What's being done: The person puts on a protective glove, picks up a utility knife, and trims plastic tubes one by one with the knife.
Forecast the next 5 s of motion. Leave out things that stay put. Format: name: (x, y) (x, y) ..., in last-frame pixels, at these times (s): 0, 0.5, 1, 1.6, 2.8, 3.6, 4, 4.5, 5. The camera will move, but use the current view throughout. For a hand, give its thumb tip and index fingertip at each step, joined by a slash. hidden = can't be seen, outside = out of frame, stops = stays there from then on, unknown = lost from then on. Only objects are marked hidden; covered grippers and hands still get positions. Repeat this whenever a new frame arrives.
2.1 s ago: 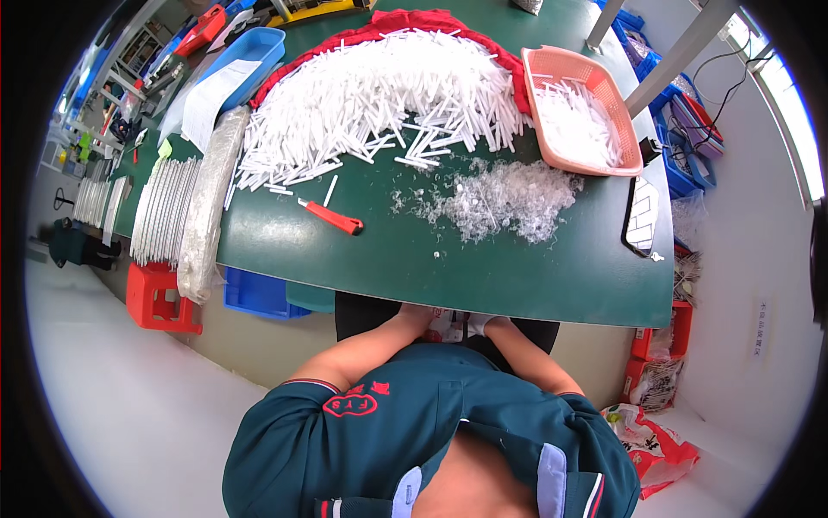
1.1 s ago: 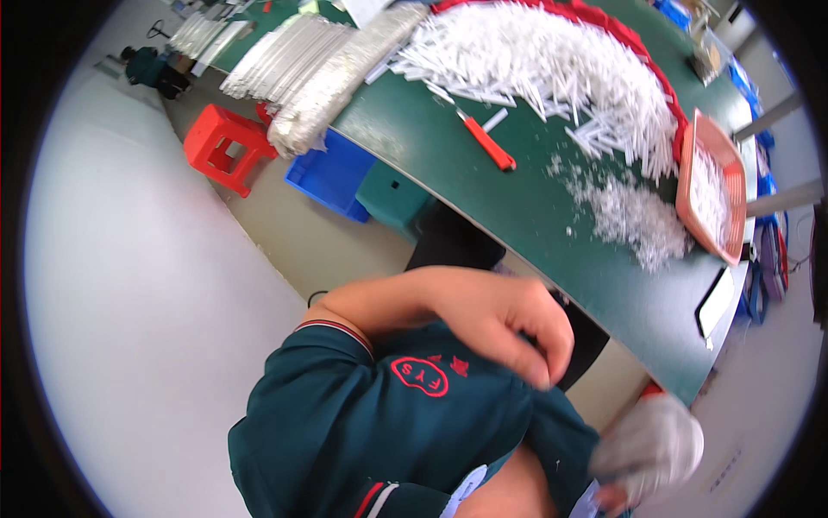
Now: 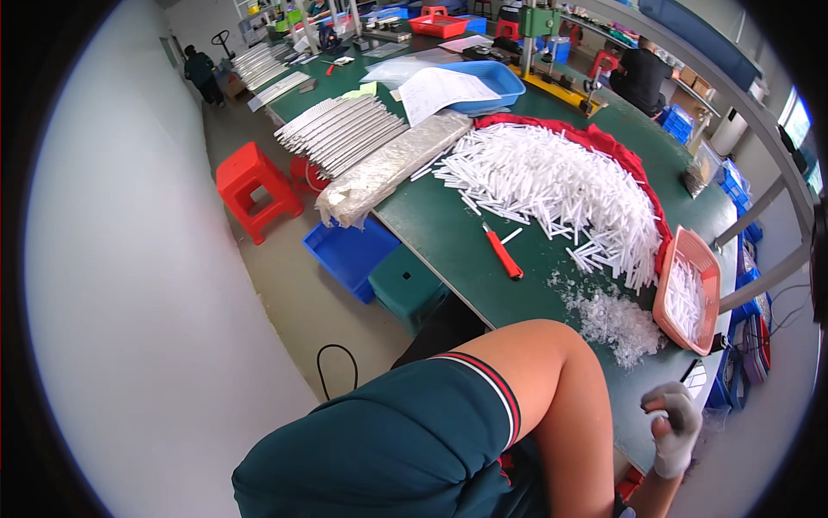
pile of clear plastic shavings: (618, 325) (618, 325) (622, 324) (645, 335) (643, 349) (634, 340) stops
left hand: outside outside (493, 307)/(491, 303) unknown
right hand: (653, 416)/(653, 408) (598, 386)/(597, 382) (568, 347)/(577, 330) (596, 312)/(602, 307) (597, 302)/(605, 292) (676, 328)/(678, 322) (665, 318)/(673, 313) (611, 333)/(618, 323) (612, 332)/(618, 323)

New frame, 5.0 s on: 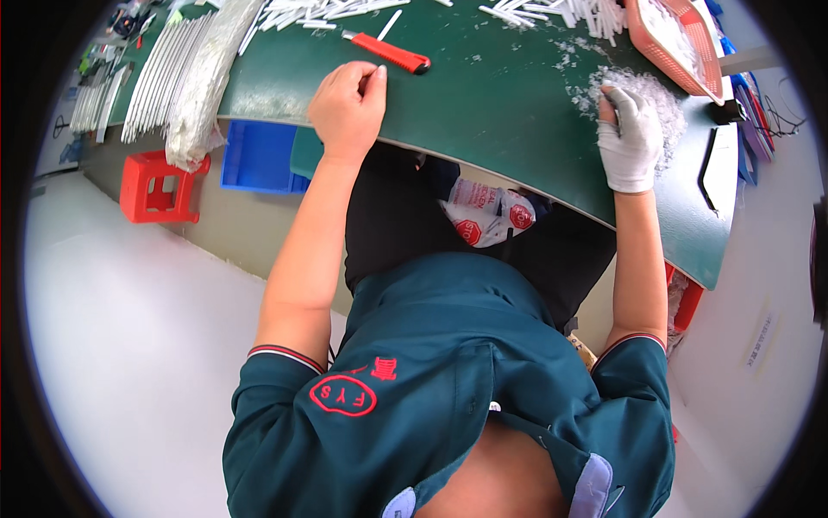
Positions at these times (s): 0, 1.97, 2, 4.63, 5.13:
left hand: (382, 70)/(375, 79) (298, 55)/(309, 55) (274, 56)/(287, 53) unknown

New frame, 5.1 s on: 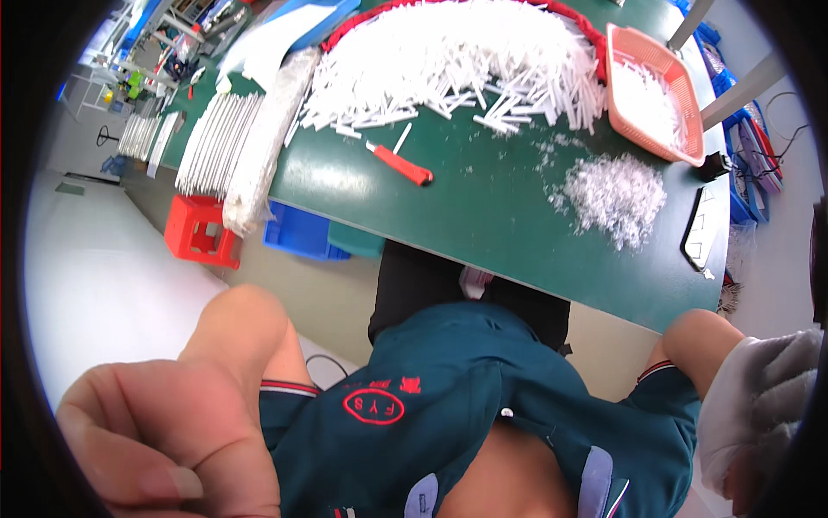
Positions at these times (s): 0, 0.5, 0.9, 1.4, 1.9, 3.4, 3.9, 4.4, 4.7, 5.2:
red utility knife: (401, 164) (401, 164) (416, 175) (433, 177) (482, 175) (580, 161) (583, 164) (570, 157) (562, 163) (553, 167)
white plastic tube: (402, 137) (402, 137) (402, 137) (402, 137) (402, 137) (402, 137) (402, 137) (402, 137) (402, 137) (465, 123)
left hand: outside (166, 461)/(186, 445) (410, 162)/(406, 154) (457, 198)/(452, 187) (425, 149)/(414, 141) (434, 135)/(431, 133) (546, 160)/(543, 154) (489, 124)/(483, 126) (442, 123)/(437, 124) (456, 130)/(448, 129)

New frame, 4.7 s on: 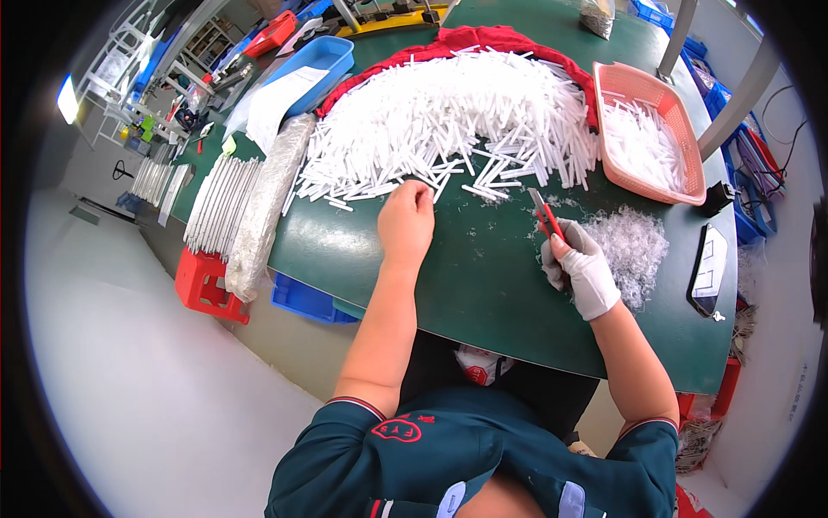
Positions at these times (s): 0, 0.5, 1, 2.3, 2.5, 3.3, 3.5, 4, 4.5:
red utility knife: (550, 224) (540, 229) (550, 234) (560, 235) (561, 237) (575, 236) (564, 239) (564, 242) (565, 248)
white plastic tube: (440, 189) (451, 189) hidden (527, 234) (528, 235) (532, 237) (532, 235) (540, 242) (528, 227)
left hand: (427, 191)/(423, 192) (443, 196)/(435, 196) (440, 205)/(443, 201) (521, 237)/(528, 234) (521, 240)/(529, 237) (521, 232)/(532, 233) (521, 231)/(532, 233) (524, 240)/(536, 241) (520, 222)/(526, 229)
right hand: (552, 234)/(541, 230) (543, 240)/(535, 234) (555, 233)/(536, 225) (558, 248)/(554, 210) (559, 249)/(554, 209) (564, 245)/(566, 204) (557, 250)/(556, 210) (557, 248)/(562, 227) (548, 249)/(563, 259)

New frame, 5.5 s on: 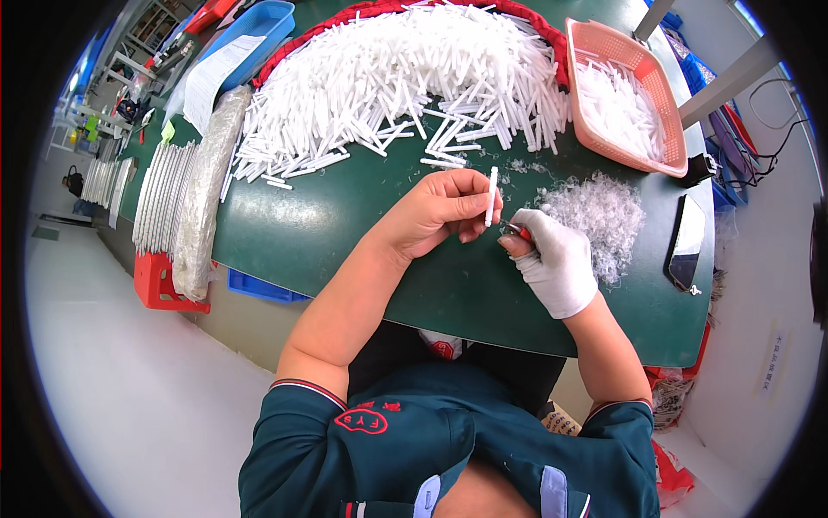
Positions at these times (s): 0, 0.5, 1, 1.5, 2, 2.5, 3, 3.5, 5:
red utility knife: (520, 233) (525, 224) (520, 221) (537, 233) (554, 246) (560, 235) (537, 217) (553, 212) (562, 206)
white plastic tube: (492, 196) (497, 197) (470, 176) (480, 189) (524, 189) hidden hidden hidden hidden
white plastic tube: hidden hidden hidden hidden hidden hidden (460, 183) (505, 217) (503, 202)
left hand: (489, 197)/(494, 204) (492, 214)/(501, 205) (472, 185)/(476, 171) (485, 196)/(481, 184) (480, 190)/(482, 176) (441, 158)/(436, 149) (445, 190)/(454, 171) (500, 217)/(504, 204) (499, 213)/(494, 214)

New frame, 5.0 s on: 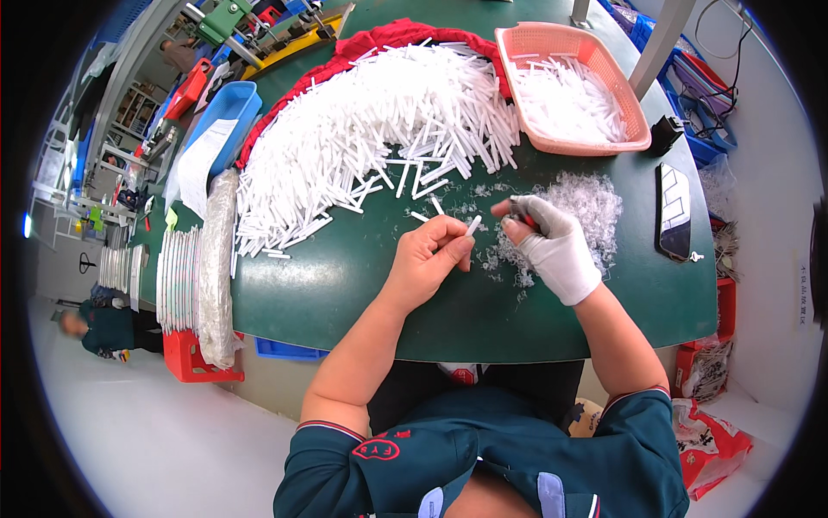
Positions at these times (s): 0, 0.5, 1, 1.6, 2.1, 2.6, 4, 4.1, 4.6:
red utility knife: (525, 218) (546, 226) (567, 225) (614, 208) (529, 224) (507, 234) (499, 244) (496, 245) (503, 242)
white plastic tube: (471, 229) (466, 227) (466, 228) (458, 218) (462, 222) (472, 234) (478, 241) (474, 235) (478, 244)
left hand: (469, 241)/(466, 242) (465, 236)/(455, 237) (464, 238)/(457, 235) (455, 227)/(447, 226) (462, 234)/(455, 232) (466, 244)/(467, 241) (473, 252)/(472, 252) stops
right hand: (501, 229)/(504, 219) (511, 216)/(511, 220) (543, 186)/(540, 191) (617, 157)/(609, 164) (506, 234)/(508, 216) (484, 245)/(508, 239) (477, 251)/(498, 253) (474, 254)/(498, 254) (475, 256)/(501, 246)

